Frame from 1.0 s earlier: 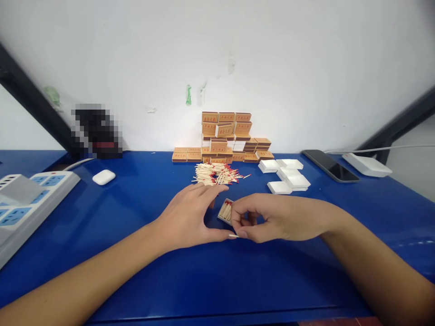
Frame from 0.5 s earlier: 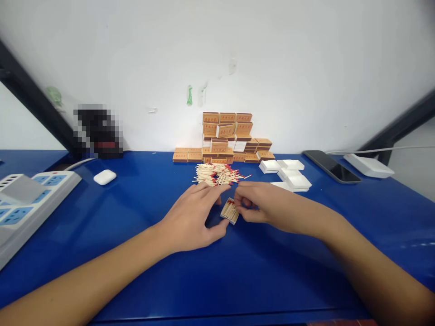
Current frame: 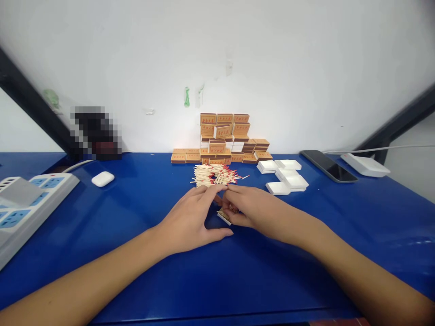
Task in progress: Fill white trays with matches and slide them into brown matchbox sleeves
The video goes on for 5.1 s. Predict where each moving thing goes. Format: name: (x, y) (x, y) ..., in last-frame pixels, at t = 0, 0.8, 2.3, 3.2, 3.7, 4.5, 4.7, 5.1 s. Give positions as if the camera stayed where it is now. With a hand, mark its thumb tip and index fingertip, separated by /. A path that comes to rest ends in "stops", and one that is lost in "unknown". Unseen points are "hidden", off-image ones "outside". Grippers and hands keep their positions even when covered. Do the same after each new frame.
white matchbox tray: (225, 216) (229, 212) (230, 230) (223, 211) stops
small bunch of red-tipped matches: hidden hidden (225, 196) (224, 208) (224, 209) hidden hidden hidden
left hand: (231, 232)/(230, 188) (224, 221)/(231, 188) (224, 243)/(236, 221) (218, 221)/(224, 192) (218, 221)/(223, 194) (218, 221)/(226, 189) (217, 221)/(223, 189) (217, 221)/(225, 185)
right hand: (224, 212)/(226, 212) (230, 211)/(233, 214) (224, 196)/(231, 199) (230, 209)/(229, 207) (230, 204)/(230, 208) (230, 203)/(233, 208) (222, 205)/(225, 209) (227, 202)/(228, 207)

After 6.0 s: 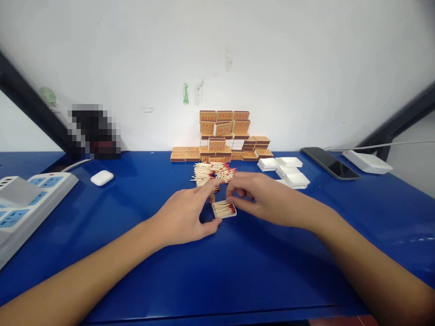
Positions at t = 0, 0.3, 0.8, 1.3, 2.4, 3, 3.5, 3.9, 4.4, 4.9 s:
white matchbox tray: (224, 209) (227, 214) (238, 234) (228, 219) (223, 207) stops
small bunch of red-tipped matches: hidden hidden hidden (232, 190) (223, 205) (222, 207) (224, 205) (224, 205) hidden hidden
left hand: (218, 220)/(226, 184) (219, 225)/(228, 194) (230, 247)/(230, 237) (221, 230)/(228, 217) (219, 216)/(224, 183) stops
right hand: (232, 199)/(235, 204) (232, 184)/(233, 186) (214, 193)/(218, 194) (234, 190)/(241, 193) (230, 203)/(231, 208) (223, 204)/(225, 208) (231, 200)/(231, 205) (231, 206)/(233, 209) (233, 200)/(236, 205) (231, 202)/(229, 204)

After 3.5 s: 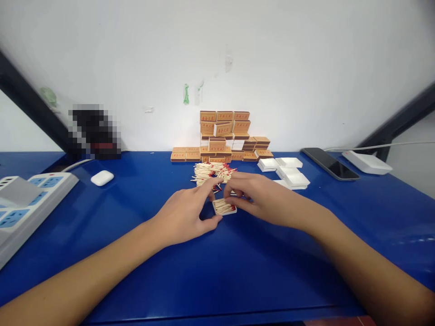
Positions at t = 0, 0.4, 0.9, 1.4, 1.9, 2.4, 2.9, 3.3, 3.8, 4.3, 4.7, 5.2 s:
right hand: (231, 201)/(231, 205) (232, 206)/(233, 210) (233, 200)/(237, 205) (231, 202)/(230, 204) (235, 197)/(237, 201) (236, 205)/(244, 210) (234, 203)/(236, 209) (229, 206)/(231, 211) (231, 203)/(231, 209) (238, 199)/(240, 203) (235, 200)/(242, 205) (234, 201)/(233, 207)

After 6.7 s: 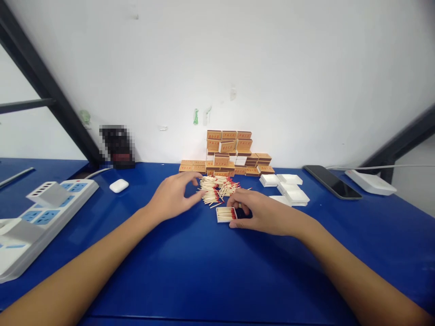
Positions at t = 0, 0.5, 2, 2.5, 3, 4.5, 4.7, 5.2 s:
white matchbox tray: (226, 215) (228, 214) (235, 198) (236, 190) (232, 190) hidden hidden hidden
brown matchbox sleeve: (266, 170) (266, 170) (211, 188) (215, 190) (217, 190) (200, 160) stops
white matchbox tray: (279, 200) (279, 200) (279, 200) (279, 200) (279, 200) (279, 200) (279, 200) (239, 214)
left hand: (203, 190)/(203, 178) (206, 189)/(208, 182) (209, 196)/(208, 182) (211, 197)/(212, 183) (214, 199)/(214, 184) (198, 161)/(195, 156) (197, 173)/(196, 175) (222, 218)/(218, 200)
right hand: (230, 225)/(232, 215) (268, 161)/(276, 163) (242, 205)/(241, 194) (239, 199)/(239, 189) (230, 201)/(231, 189) (258, 177)/(255, 180) (277, 190)/(280, 189) (239, 224)/(243, 212)

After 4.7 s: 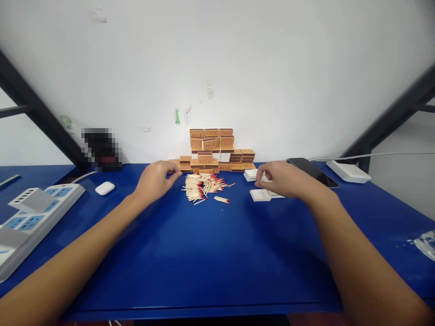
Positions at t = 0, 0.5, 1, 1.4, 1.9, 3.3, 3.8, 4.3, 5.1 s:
white matchbox tray: (260, 195) (217, 210) (200, 216) (205, 215) (204, 217) (219, 239) (214, 231) (205, 210) (204, 211)
few red-tipped matches: (222, 199) (221, 200) (219, 201) (218, 200) (204, 218) (218, 245) (214, 235) (207, 214) hidden
bunch of red-tipped matches: hidden hidden hidden hidden hidden hidden (197, 200) (207, 196) (204, 209)
left hand: (179, 173)/(179, 175) (200, 214)/(198, 198) (197, 223)/(196, 214) (201, 224)/(200, 211) (200, 224)/(196, 215) (210, 252)/(205, 240) (206, 240)/(202, 231) (200, 219)/(196, 212) (199, 219)/(195, 213)
right hand: (256, 184)/(259, 184) (216, 219)/(221, 207) (223, 200)/(228, 204) (223, 203)/(227, 207) (210, 219)/(212, 221) (193, 204)/(190, 197) (199, 201)/(203, 202) (210, 196)/(216, 200) (205, 209)/(206, 213)

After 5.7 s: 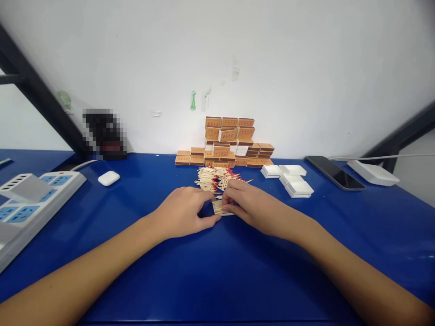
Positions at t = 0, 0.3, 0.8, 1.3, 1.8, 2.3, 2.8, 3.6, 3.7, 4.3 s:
left hand: (218, 217)/(211, 210) (218, 216)/(211, 209) (221, 217)/(210, 211) (219, 211)/(211, 207) (218, 211)/(218, 203) (216, 209)/(216, 208) (221, 208)/(216, 211) (218, 207)/(216, 211) (219, 207)/(217, 211) (225, 223)/(221, 213)
right hand: (224, 205)/(228, 211) (224, 205)/(228, 210) (226, 203)/(230, 210) (226, 206)/(230, 211) (231, 204)/(234, 211) (231, 205)/(234, 210) (230, 219)/(232, 212) stops

